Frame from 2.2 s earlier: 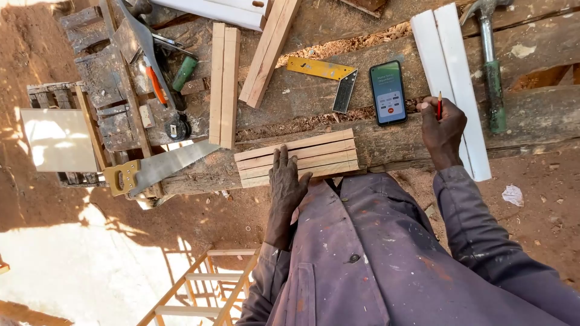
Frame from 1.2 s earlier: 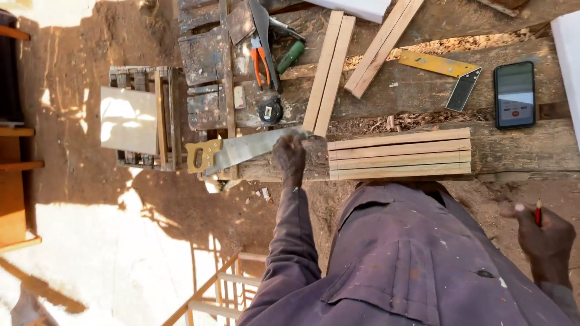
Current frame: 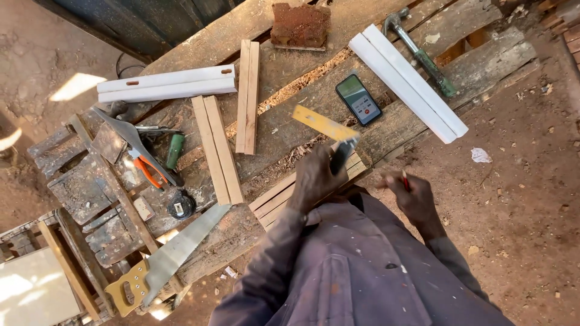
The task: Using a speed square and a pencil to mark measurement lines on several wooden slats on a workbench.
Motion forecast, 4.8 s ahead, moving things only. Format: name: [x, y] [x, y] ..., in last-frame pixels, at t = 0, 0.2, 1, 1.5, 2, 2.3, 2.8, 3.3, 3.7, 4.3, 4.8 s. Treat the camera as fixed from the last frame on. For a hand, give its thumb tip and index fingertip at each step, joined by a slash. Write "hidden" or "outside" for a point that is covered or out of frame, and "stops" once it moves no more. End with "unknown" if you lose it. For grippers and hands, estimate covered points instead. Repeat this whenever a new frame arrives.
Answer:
yellow try square with black handle: [330, 127] [354, 154] [406, 164] [382, 155] [340, 161] [336, 148] [332, 142] stops
red pencil: [406, 182] [393, 173] [444, 194] [419, 183] [375, 177] [368, 172] [366, 167] [366, 167] [366, 167] [358, 158] [354, 157]
wooden slat: [283, 185] [283, 185] [300, 162] [311, 186] [312, 187] [308, 179] [307, 167] stops
left hand: [343, 169]/[332, 156] [363, 201]/[350, 185] [292, 166]/[284, 176] [311, 211]/[303, 186] [322, 198]/[310, 178] [353, 188]/[339, 157] [343, 176]/[340, 151] stops
right hand: [384, 177]/[380, 187] [377, 172]/[374, 170] [424, 191]/[421, 184] [402, 181]/[399, 175] [361, 181]/[357, 178] [353, 174]/[350, 172] [350, 170]/[348, 171] [350, 170]/[347, 169] [353, 171]/[350, 170] [358, 162]/[354, 152] [354, 158]/[350, 155]

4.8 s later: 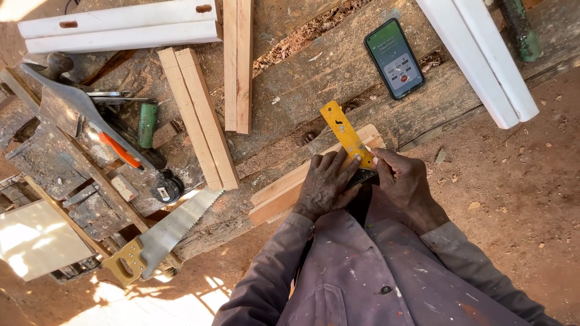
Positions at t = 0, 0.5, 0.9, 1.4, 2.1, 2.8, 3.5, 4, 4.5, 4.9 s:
yellow try square with black handle: [349, 139] [350, 140] [352, 140] [381, 140] [346, 135] [349, 129] [351, 127] stops
red pencil: [377, 157] [393, 173] [383, 170] [413, 170] [381, 159] [385, 153] [384, 153] [385, 159] [383, 162] [394, 165]
left hand: [362, 184]/[362, 155] [362, 184]/[362, 156] [364, 186]/[364, 158] [336, 188]/[327, 165] [332, 172]/[330, 165] [361, 173]/[361, 150] [361, 173]/[362, 150] stops
right hand: [376, 158]/[372, 153] [395, 177]/[390, 170] [372, 173]/[371, 170] [402, 174]/[400, 175] [372, 163]/[369, 166] [380, 158]/[377, 163] [388, 157]/[386, 150] [382, 156]/[380, 152] [385, 171]/[381, 172] [386, 165]/[384, 158]

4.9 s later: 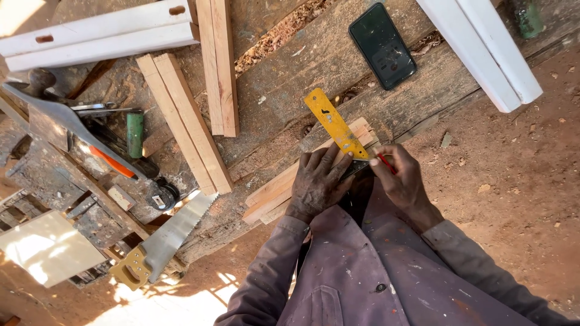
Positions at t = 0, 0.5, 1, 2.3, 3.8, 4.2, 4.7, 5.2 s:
yellow try square with black handle: [339, 128] [383, 121] [352, 140] [352, 134] [350, 132] [347, 126] stops
red pencil: [385, 161] [423, 154] [394, 165] [385, 156] [407, 153] [407, 151] [396, 144] [388, 144]
wooden slat: [307, 175] [309, 175] [314, 179] [328, 180] [320, 178] [317, 172] [315, 166] [314, 167]
left hand: [354, 175]/[352, 152] [325, 177]/[321, 161] [331, 167]/[326, 160] [365, 180]/[366, 154] [362, 178]/[362, 153] [361, 173]/[360, 147] [358, 171]/[358, 145] [358, 171]/[356, 144]
right hand: [377, 162]/[375, 154] [408, 158]/[403, 155] [379, 169]/[377, 169] [370, 157]/[369, 159] [406, 154]/[401, 142] [406, 152]/[400, 144] [391, 145]/[387, 136] [382, 142]/[377, 137]

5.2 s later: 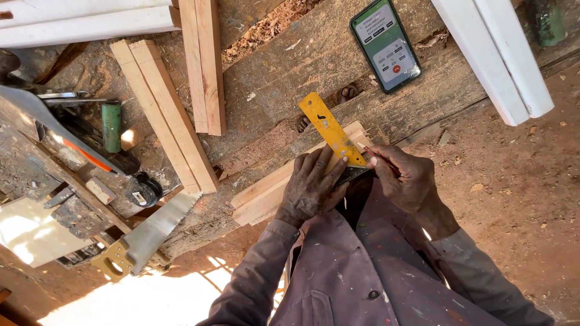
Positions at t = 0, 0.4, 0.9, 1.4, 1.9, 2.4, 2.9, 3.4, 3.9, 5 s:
yellow try square with black handle: [334, 134] [334, 134] [337, 143] [340, 147] [399, 160] [382, 149] [383, 125] [394, 111] [396, 143] [346, 163]
red pencil: [381, 158] [358, 147] [394, 178] [375, 169] [440, 198] [436, 168] [443, 142] [448, 135] [448, 173] [378, 185]
wooden slat: [300, 177] [300, 180] [297, 193] [293, 204] [295, 193] [240, 246] [296, 193] [298, 188] [301, 195] [307, 206]
left hand: [347, 184]/[346, 157] [348, 184]/[348, 157] [348, 190]/[349, 165] [348, 204]/[347, 177] [317, 192]/[304, 175] [232, 239]/[221, 234] [265, 211]/[273, 203] [270, 207]/[278, 201] [272, 210]/[297, 208] [356, 215]/[350, 183]
right hand: [374, 156]/[370, 150] [365, 161]/[360, 154] [391, 184]/[388, 177] [364, 176]/[363, 175] [423, 203]/[419, 198] [420, 178]/[433, 191] [425, 152]/[434, 165] [435, 144]/[426, 136] [431, 180]/[428, 188] [363, 189]/[361, 184]

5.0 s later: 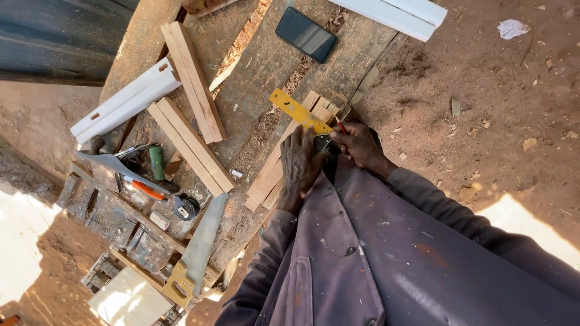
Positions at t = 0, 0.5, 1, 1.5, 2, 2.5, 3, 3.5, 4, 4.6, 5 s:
yellow try square with black handle: [304, 116] [305, 113] [300, 110] [300, 108] [302, 110] [303, 110] [303, 109] [319, 99] [294, 103] stops
red pencil: [342, 127] [342, 124] [347, 113] [339, 104] [331, 112] [337, 124] [337, 123] [356, 111] [327, 114] stops
wooden slat: [287, 157] [285, 155] [280, 148] [280, 146] [283, 149] [283, 152] [281, 150] [282, 151] [270, 139] [269, 136] [269, 134]
left hand: [330, 153]/[312, 127] [327, 148]/[318, 126] [317, 137]/[313, 122] [316, 135]/[312, 121] [320, 139]/[315, 121] [322, 141]/[315, 124] [324, 141]/[310, 121] [296, 139]/[294, 133] [314, 132]/[293, 114] [310, 128]/[300, 110] [310, 126]/[300, 108]
right hand: [331, 134]/[331, 133] [333, 132]/[333, 134] [353, 106]/[346, 117] [341, 103]/[334, 105] [329, 113]/[325, 109] [343, 127]/[344, 128] [327, 131]/[330, 134] [344, 119]/[351, 125] [316, 123]/[321, 128] stops

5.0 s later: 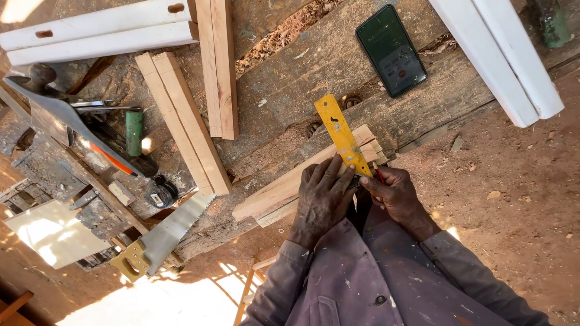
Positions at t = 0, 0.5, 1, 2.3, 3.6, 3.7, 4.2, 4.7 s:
yellow try square with black handle: [345, 139] [345, 139] [346, 140] [345, 142] [359, 146] [348, 147] [347, 139] [346, 138]
red pencil: [379, 175] [379, 173] [387, 171] [380, 179] [391, 178] [382, 178] [374, 172] [375, 169]
left hand: [355, 185]/[356, 165] [356, 186]/[356, 164] [356, 186]/[357, 166] [355, 188]/[355, 168] [315, 180]/[310, 172] [318, 181]/[312, 170] [354, 188]/[354, 162] [354, 188]/[352, 160]
right hand: [362, 179]/[361, 183] [363, 179]/[360, 180] [377, 169]/[368, 177] [387, 189]/[379, 187] [381, 180]/[381, 189] [370, 179]/[368, 186] [361, 174]/[359, 180] [362, 173]/[361, 178]

